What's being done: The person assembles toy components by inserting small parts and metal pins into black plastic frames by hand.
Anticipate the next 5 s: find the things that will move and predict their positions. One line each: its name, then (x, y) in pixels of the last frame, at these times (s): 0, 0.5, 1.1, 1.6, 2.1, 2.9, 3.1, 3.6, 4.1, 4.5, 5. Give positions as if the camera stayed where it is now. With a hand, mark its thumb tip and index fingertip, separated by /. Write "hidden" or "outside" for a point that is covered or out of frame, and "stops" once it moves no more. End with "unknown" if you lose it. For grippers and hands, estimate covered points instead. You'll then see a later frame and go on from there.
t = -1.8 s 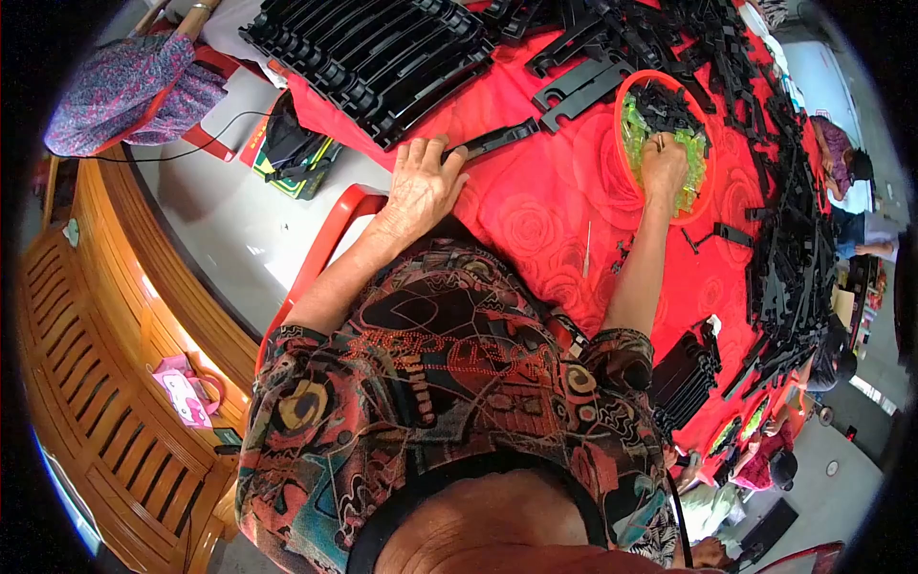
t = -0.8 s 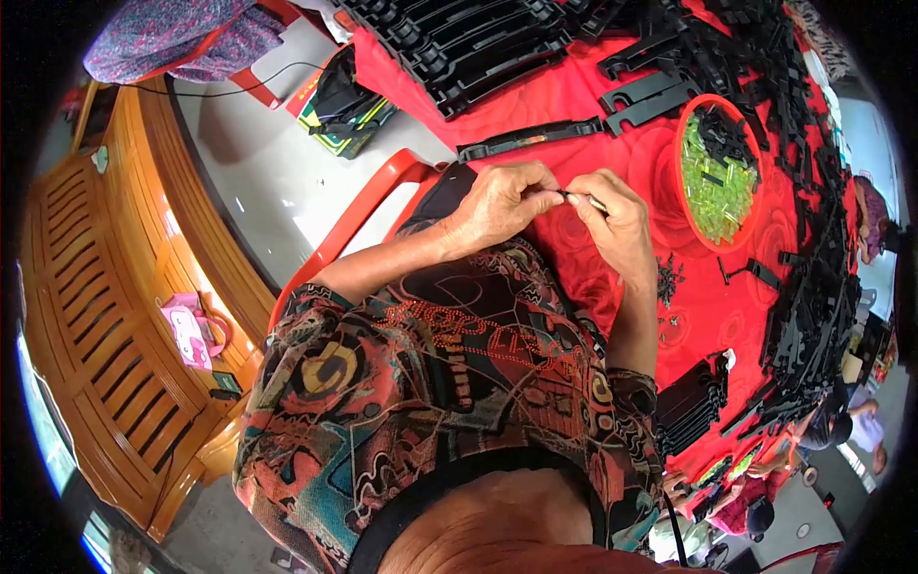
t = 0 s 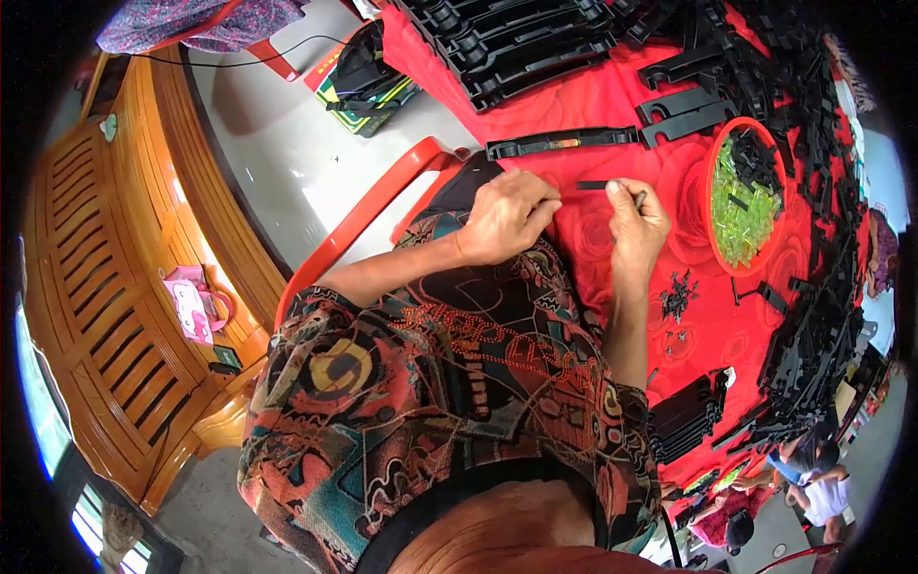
small black strip: (594, 185) (587, 142) (566, 150) (566, 147) hidden hidden hidden hidden hidden hidden hidden
thin metal rod tool: (637, 201) (622, 152) (612, 155) (608, 147) (608, 148) (606, 148) (607, 150) (605, 150) (605, 150) (590, 148) (592, 143)
left hand: (554, 200)/(548, 194) (515, 176)/(530, 154) (515, 182)/(535, 164) (539, 170)/(550, 150) (538, 168)/(548, 151) (537, 172)/(543, 155) (532, 178)/(533, 164) (532, 177)/(535, 163) (540, 176)/(562, 156) (526, 173)/(556, 154) (562, 162)/(561, 148)
right hand: (611, 185)/(614, 185) (592, 135)/(595, 135) (582, 147)/(585, 152) (580, 140)/(586, 149) (583, 142)/(590, 148) (583, 144)/(592, 149) (584, 146)/(594, 151) (583, 147)/(594, 151) (586, 145)/(596, 152) (576, 144)/(592, 148) (577, 141)/(592, 144)

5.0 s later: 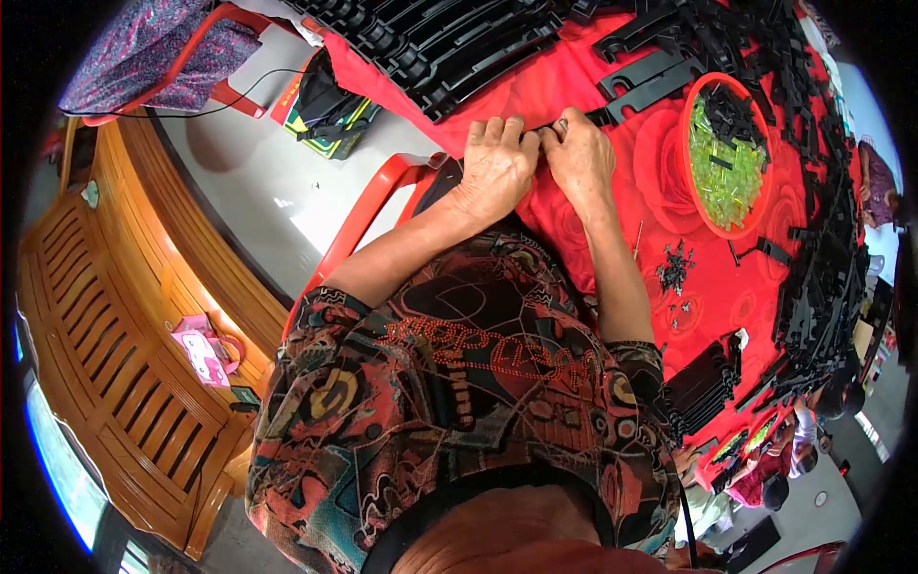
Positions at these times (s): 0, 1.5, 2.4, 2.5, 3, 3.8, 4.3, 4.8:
long black plastic frame: (541, 135) (549, 137) (549, 137) (553, 136) (549, 137) (548, 140) (550, 135) (557, 172)
thin metal rod tool: (559, 129) (560, 136) (570, 136) (577, 134) (570, 136) (563, 137) (626, 153) hidden
left hand: (532, 154)/(528, 140) (535, 160)/(535, 149) (536, 161)/(536, 150) (537, 161)/(538, 149) (535, 163)/(536, 148) (535, 165)/(535, 151) (534, 159)/(536, 145) (532, 191)/(538, 173)
right hand: (544, 130)/(561, 129) (602, 100)/(576, 99) (618, 106)/(602, 96) (623, 103)/(607, 91) (608, 106)/(592, 92) (594, 104)/(576, 98) (640, 116)/(633, 94) (581, 187)/(582, 160)

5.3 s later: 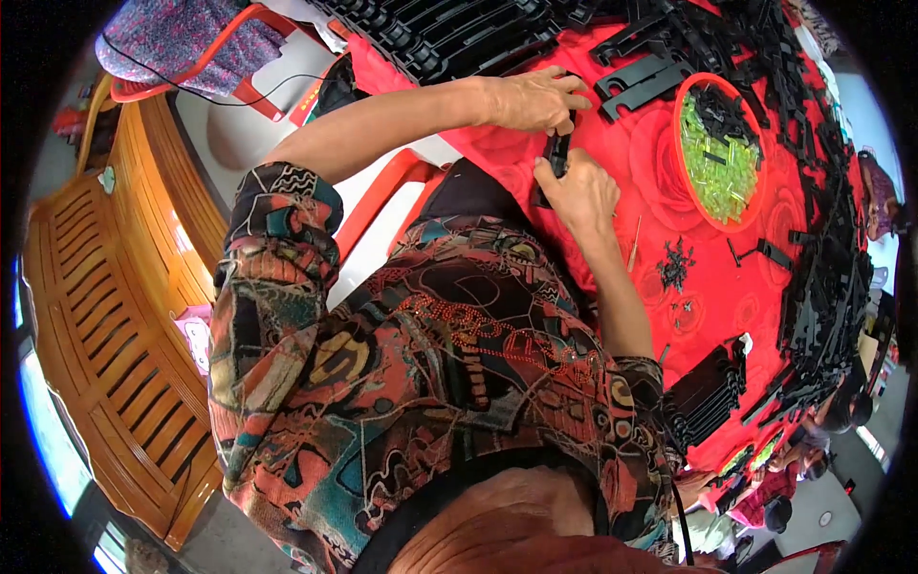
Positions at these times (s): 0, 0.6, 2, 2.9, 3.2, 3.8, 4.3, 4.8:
long black plastic frame: (556, 146) (553, 145) (549, 136) (524, 134) (527, 132) (538, 129) stops
thin metal rod tool: hidden hidden hidden (584, 169) (578, 158) (568, 122) (559, 121) (553, 125)
left hand: (544, 133)/(551, 130) (546, 132)/(561, 131) (541, 180)/(539, 148) (492, 162)/(500, 143) (502, 161)/(513, 138) (505, 157)/(527, 132) (503, 164)/(530, 132) (507, 167)/(526, 137)
right hand: (539, 163)/(569, 170) (550, 149)/(573, 174) (553, 126)/(562, 147) (625, 125)/(601, 122) (629, 118)/(604, 104) (618, 97)/(609, 82) (604, 89)/(594, 78) (594, 88)/(583, 77)

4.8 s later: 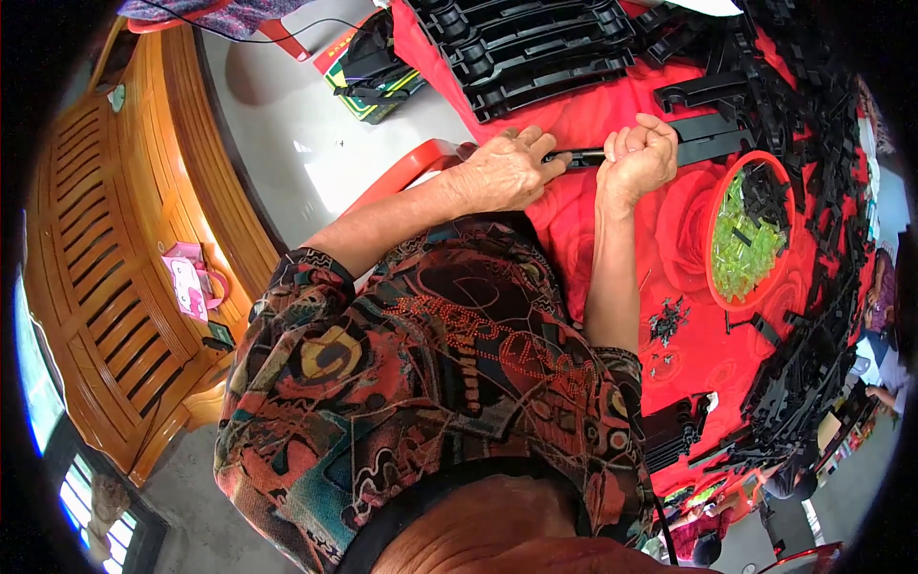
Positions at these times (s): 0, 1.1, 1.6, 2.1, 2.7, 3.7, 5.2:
left hand: (537, 184)/(564, 159) (539, 173)/(573, 152) (542, 175)/(579, 151) (538, 181)/(583, 156) (541, 179)/(576, 153) (541, 177)/(571, 156) (542, 169)/(563, 152)
right hand: (651, 133)/(644, 117) (661, 146)/(656, 136) (654, 138)/(648, 129) (654, 135)/(646, 124) (652, 126)/(643, 115) (646, 124)/(640, 113) (625, 147)/(608, 140)

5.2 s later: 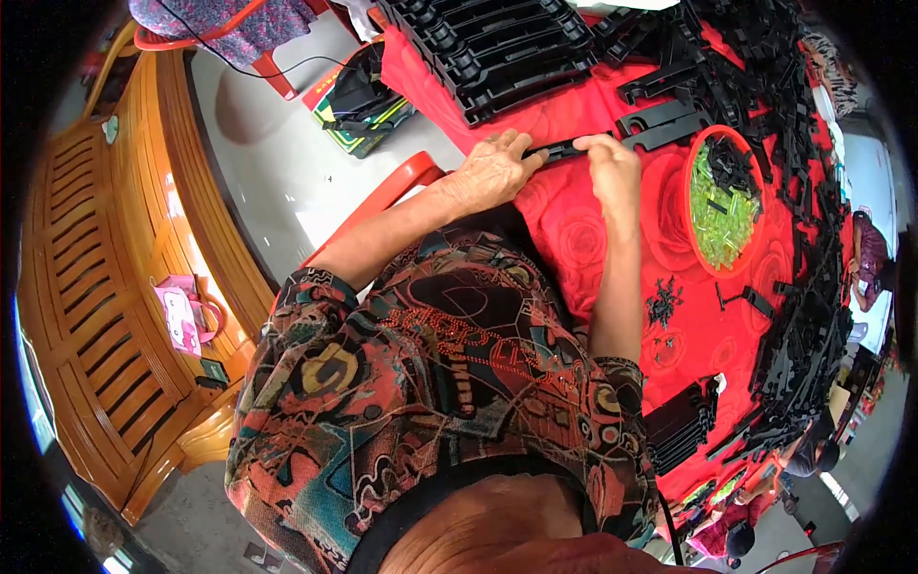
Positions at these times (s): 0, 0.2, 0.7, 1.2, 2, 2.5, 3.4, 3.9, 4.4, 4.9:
thin metal rod tool: hidden hidden hidden hidden (569, 149) (583, 160) (603, 179) (602, 165) (581, 144) (577, 144)
left hand: (524, 172)/(541, 155) (527, 171)/(540, 157) (526, 165)/(554, 138) (529, 173)/(556, 135) (529, 174)/(556, 138) (529, 177)/(555, 143) (528, 172)/(543, 155) (529, 171)/(554, 150) stops
right hand: (596, 142)/(580, 138) (579, 151)/(569, 144) (581, 156)/(565, 146) (574, 156)/(560, 145) (615, 123)/(596, 112) (598, 124)/(586, 113) (653, 164)/(649, 154) (654, 153)/(651, 140) (625, 117)/(619, 107) (620, 113)/(613, 104)

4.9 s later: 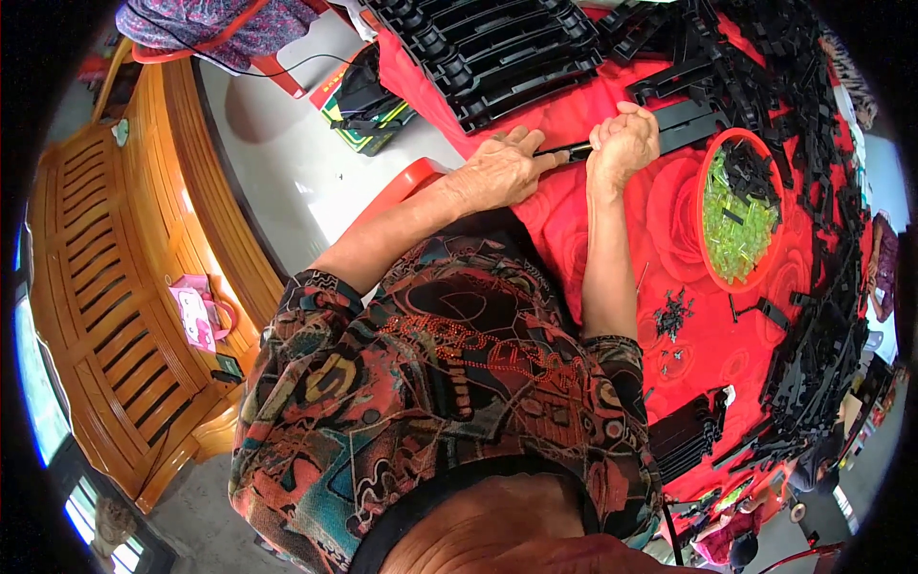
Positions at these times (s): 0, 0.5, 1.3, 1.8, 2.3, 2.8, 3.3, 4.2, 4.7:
long black plastic frame: (567, 154) (565, 155) (554, 153) (495, 32) outside outside outside outside outside
thin metal rod tool: (585, 148) (579, 151) (617, 181) (596, 198) (594, 196) (595, 199) (594, 199) (592, 198) (585, 197)
left hand: (534, 183)/(563, 157) (536, 186)/(564, 160) (536, 173)/(549, 154) (474, 62)/(484, 35) outside outside outside (630, 131)/(627, 106) (635, 136)/(631, 119)
right hand: (631, 114)/(623, 105) (624, 115)/(610, 105) (674, 168)/(672, 157) (647, 184)/(644, 176) (644, 180)/(641, 174) (645, 182)/(641, 175) (644, 181)/(640, 175) (637, 181)/(637, 173) (625, 178)/(624, 171)

